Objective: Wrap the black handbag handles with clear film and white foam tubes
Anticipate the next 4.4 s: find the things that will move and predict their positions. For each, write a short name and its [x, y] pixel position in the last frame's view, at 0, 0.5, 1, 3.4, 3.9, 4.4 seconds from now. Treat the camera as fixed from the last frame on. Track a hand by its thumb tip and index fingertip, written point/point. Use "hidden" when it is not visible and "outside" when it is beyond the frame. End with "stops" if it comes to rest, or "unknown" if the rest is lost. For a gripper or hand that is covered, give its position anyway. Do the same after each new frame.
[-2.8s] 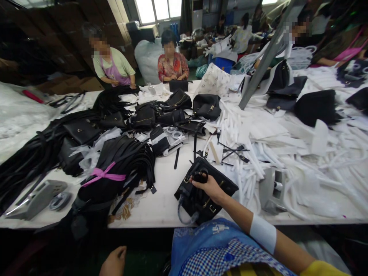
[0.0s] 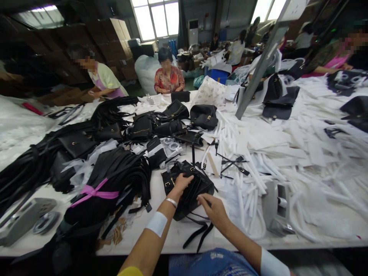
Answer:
black handbag with straps: [187, 189] [185, 190] [189, 191] [200, 195] stops
clear film sleeve: hidden hidden hidden hidden [317, 200] [283, 195]
left hand: [193, 176]/[188, 175] [184, 171]/[187, 174] [185, 171]/[188, 176] unknown
right hand: [200, 198]/[196, 203] [198, 181]/[197, 173] [183, 200]/[178, 190] [288, 183]/[280, 181] [321, 184]/[318, 187] [278, 188]/[271, 188]

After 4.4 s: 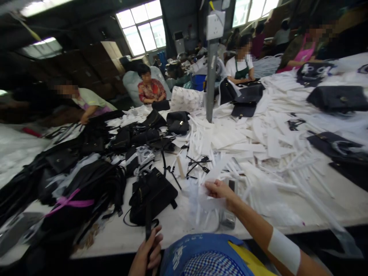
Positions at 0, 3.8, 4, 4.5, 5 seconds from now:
black handbag with straps: [152, 197] [138, 210] [133, 211] [135, 208] [130, 213]
clear film sleeve: [212, 188] outside outside outside outside
left hand: [155, 230]/[160, 229] outside outside outside outside
right hand: [206, 183]/[206, 183] outside outside [83, 266]/[89, 265] [73, 254]/[72, 254]

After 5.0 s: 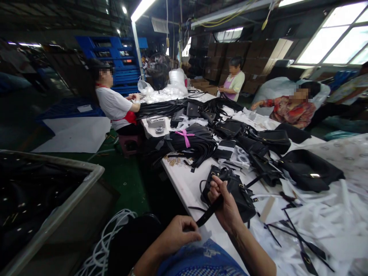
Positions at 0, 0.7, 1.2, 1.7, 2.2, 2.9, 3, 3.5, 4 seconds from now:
black handbag with straps: [231, 193] [225, 187] [220, 184] [222, 185] [229, 189] [243, 191] [242, 192] [242, 190] [242, 186]
clear film sleeve: [201, 234] [172, 213] [173, 211] [178, 213] [186, 220] [200, 216] [199, 216] [200, 204] [205, 190]
left hand: [203, 238]/[200, 237] [175, 210]/[173, 209] [176, 209]/[173, 208] [178, 212]/[176, 211] [190, 211]/[191, 213] [205, 204]/[203, 211] [206, 201]/[204, 207] [210, 192]/[207, 196] [212, 177]/[210, 178]
right hand: [222, 183]/[212, 179] [212, 193]/[211, 190] [213, 189]/[213, 186] [211, 191]/[211, 189] [195, 205]/[192, 203] [210, 192]/[198, 192] [208, 192]/[196, 193] [212, 182]/[200, 183] [217, 175]/[206, 174]

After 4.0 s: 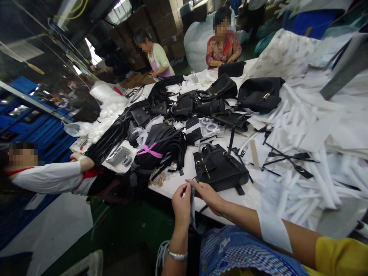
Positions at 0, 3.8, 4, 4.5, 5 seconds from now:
black handbag with straps: [221, 169] [193, 217] [206, 212] [210, 208] [216, 209]
clear film sleeve: [193, 205] outside [157, 268] [155, 261] [159, 268]
left hand: [191, 185]/[192, 184] outside/[145, 254] outside/[149, 251] [156, 261]/[165, 239] [144, 272]/[155, 244]

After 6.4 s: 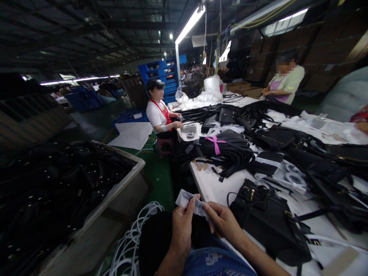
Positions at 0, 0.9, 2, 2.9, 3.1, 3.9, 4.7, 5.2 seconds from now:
black handbag with straps: [270, 221] [273, 220] [264, 210] [265, 214] [267, 215] [266, 214] [269, 216] [271, 218]
clear film sleeve: [192, 203] [170, 190] [183, 199] [183, 196] [181, 197] [192, 200] [194, 200] [168, 188]
left hand: [195, 199]/[197, 196] [153, 185]/[156, 186] [185, 191]/[187, 188] [188, 193]/[192, 189] [193, 197]/[197, 193] [195, 196]/[192, 188] [193, 194]/[196, 191] unknown
right hand: [204, 206]/[203, 216] [239, 194]/[241, 197] [195, 203]/[198, 216] [199, 205]/[192, 201] [197, 204]/[192, 206] [198, 202]/[192, 198] [198, 202]/[193, 202] [228, 194]/[227, 195]

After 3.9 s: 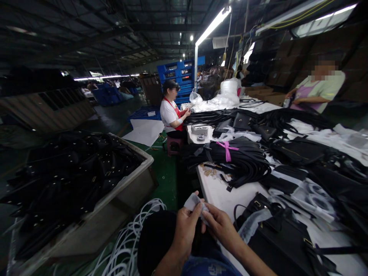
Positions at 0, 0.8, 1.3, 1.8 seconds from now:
clear film sleeve: [197, 205] [200, 207] [178, 189] [205, 190]
right hand: [203, 209]/[197, 204] [203, 209]/[197, 208] [237, 206]/[235, 207] [281, 207]/[274, 203]

